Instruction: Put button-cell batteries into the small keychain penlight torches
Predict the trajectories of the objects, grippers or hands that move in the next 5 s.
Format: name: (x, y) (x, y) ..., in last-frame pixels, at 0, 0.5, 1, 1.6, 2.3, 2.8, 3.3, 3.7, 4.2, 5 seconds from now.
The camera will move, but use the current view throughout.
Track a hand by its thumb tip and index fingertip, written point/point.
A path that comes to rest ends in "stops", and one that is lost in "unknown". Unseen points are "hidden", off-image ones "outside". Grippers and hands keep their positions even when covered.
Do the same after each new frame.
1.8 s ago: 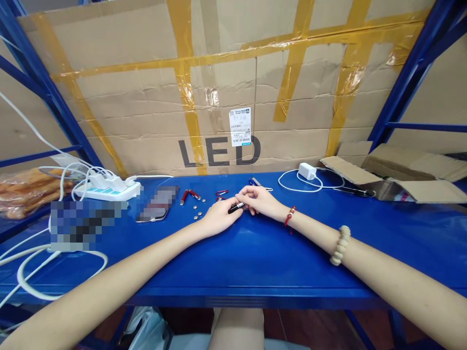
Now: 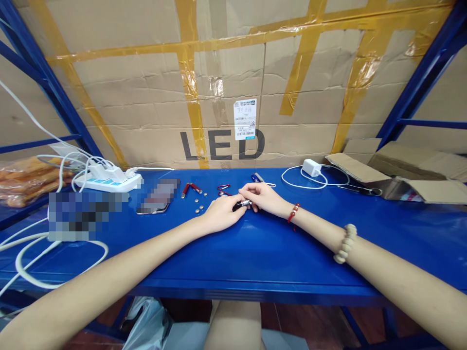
right hand: (239, 191)/(243, 200) (241, 193)/(246, 204) (240, 193)/(247, 203) (240, 193)/(249, 204) (239, 193)/(248, 204) (240, 196)/(252, 205) stops

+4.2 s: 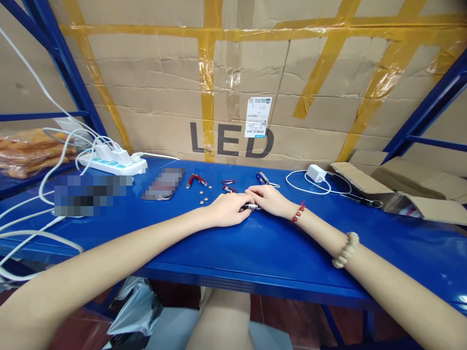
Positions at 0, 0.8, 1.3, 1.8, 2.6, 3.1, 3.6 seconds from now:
black penlight torch: (250, 206) (250, 207) (250, 207) (253, 210) (252, 209) (253, 209) (258, 217)
left hand: (251, 208)/(252, 210) (252, 209)/(252, 209) (251, 210)/(254, 208) (250, 212)/(256, 210) (251, 212)/(257, 209) (250, 211)/(256, 210) (252, 220)/(256, 216)
right hand: (246, 192)/(256, 202) (245, 192)/(256, 202) (246, 193)/(256, 203) (244, 197)/(249, 204) stops

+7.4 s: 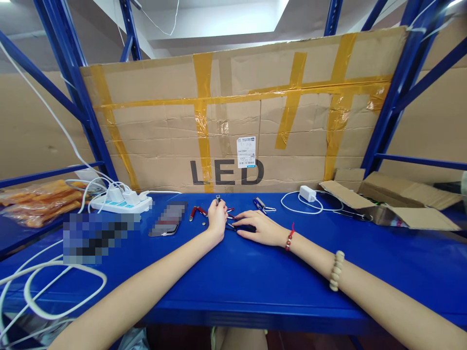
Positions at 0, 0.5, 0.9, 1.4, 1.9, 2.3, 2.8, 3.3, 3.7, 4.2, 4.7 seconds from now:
black penlight torch: (218, 200) (221, 201) (223, 204) (225, 207) (226, 207) (225, 208) (227, 206) (227, 207) (228, 208) (231, 205) (236, 206)
black carabiner clip with end cap: (231, 227) (232, 232) (235, 231) (238, 229) (239, 229) (240, 228) (238, 227) (237, 227) (235, 221) (238, 219) (239, 221)
left hand: (225, 203)/(224, 204) (226, 205)/(226, 204) (229, 208)/(230, 206) (229, 204)/(234, 204) (229, 208)/(234, 203) (229, 207)/(234, 203) (233, 209)/(235, 205) (233, 210)/(236, 206) (235, 206)/(236, 206) (240, 209)/(240, 210) (241, 212)/(242, 212)
right hand: (239, 232)/(232, 227) (238, 236)/(231, 230) (235, 242)/(229, 236) (244, 231)/(242, 233) (245, 231)/(243, 233) (242, 230)/(241, 227) (243, 229)/(241, 227) (240, 229)/(240, 230) (240, 221)/(238, 222) stops

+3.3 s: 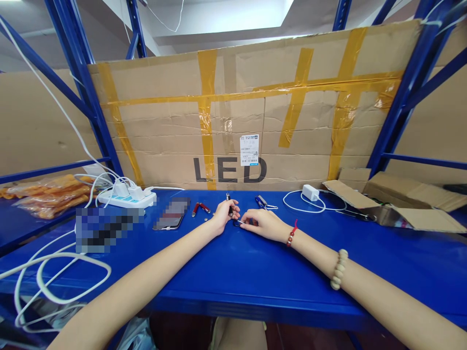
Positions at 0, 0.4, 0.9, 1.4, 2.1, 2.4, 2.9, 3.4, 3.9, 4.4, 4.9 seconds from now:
black penlight torch: (229, 203) (230, 204) (233, 202) (238, 203) (237, 203) (237, 203) (237, 202) (237, 203) (238, 203) stops
left hand: (235, 206)/(238, 202) (237, 203)/(238, 203) (241, 205)/(242, 207) (243, 209)/(244, 209) (246, 207)/(244, 209) (245, 208)/(243, 209) (244, 209)/(243, 209) (244, 209)/(243, 209) (244, 210)/(244, 210) stops
right hand: (242, 225)/(242, 226) (241, 217)/(240, 219) (243, 215)/(240, 214) (243, 217)/(240, 216) (242, 218)/(240, 217) (243, 218)/(240, 218) (243, 217)/(241, 217) (243, 218)/(241, 218) (243, 218)/(242, 218) (244, 224)/(244, 224) (244, 224)/(244, 225)

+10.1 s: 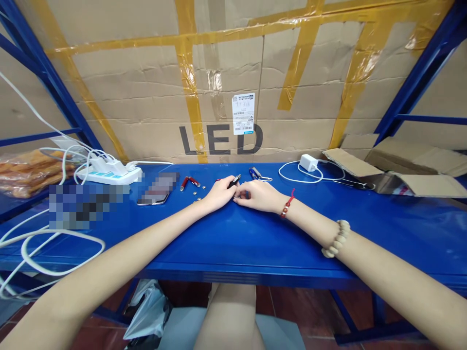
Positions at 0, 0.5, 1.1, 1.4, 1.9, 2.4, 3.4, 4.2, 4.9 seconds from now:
black penlight torch: (233, 182) (235, 183) (234, 183) (230, 179) (224, 174) (220, 174) stops
black carabiner clip with end cap: hidden hidden hidden hidden (234, 188) (235, 188) (233, 193) (236, 178) (234, 180)
left hand: (235, 187)/(239, 190) (235, 188)/(239, 190) (234, 188)/(238, 190) (233, 185)/(237, 186) (229, 181)/(232, 179) (225, 178)/(227, 178) (224, 180)/(227, 181) (224, 178)/(224, 177) (229, 176)/(224, 179)
right hand: (237, 199)/(237, 201) (238, 200)/(239, 203) (236, 200)/(238, 203) (233, 199)/(233, 200) (232, 191)/(233, 194) (233, 189)/(235, 193) (236, 196)/(233, 197) (238, 176)/(233, 176) (237, 180)/(231, 174)

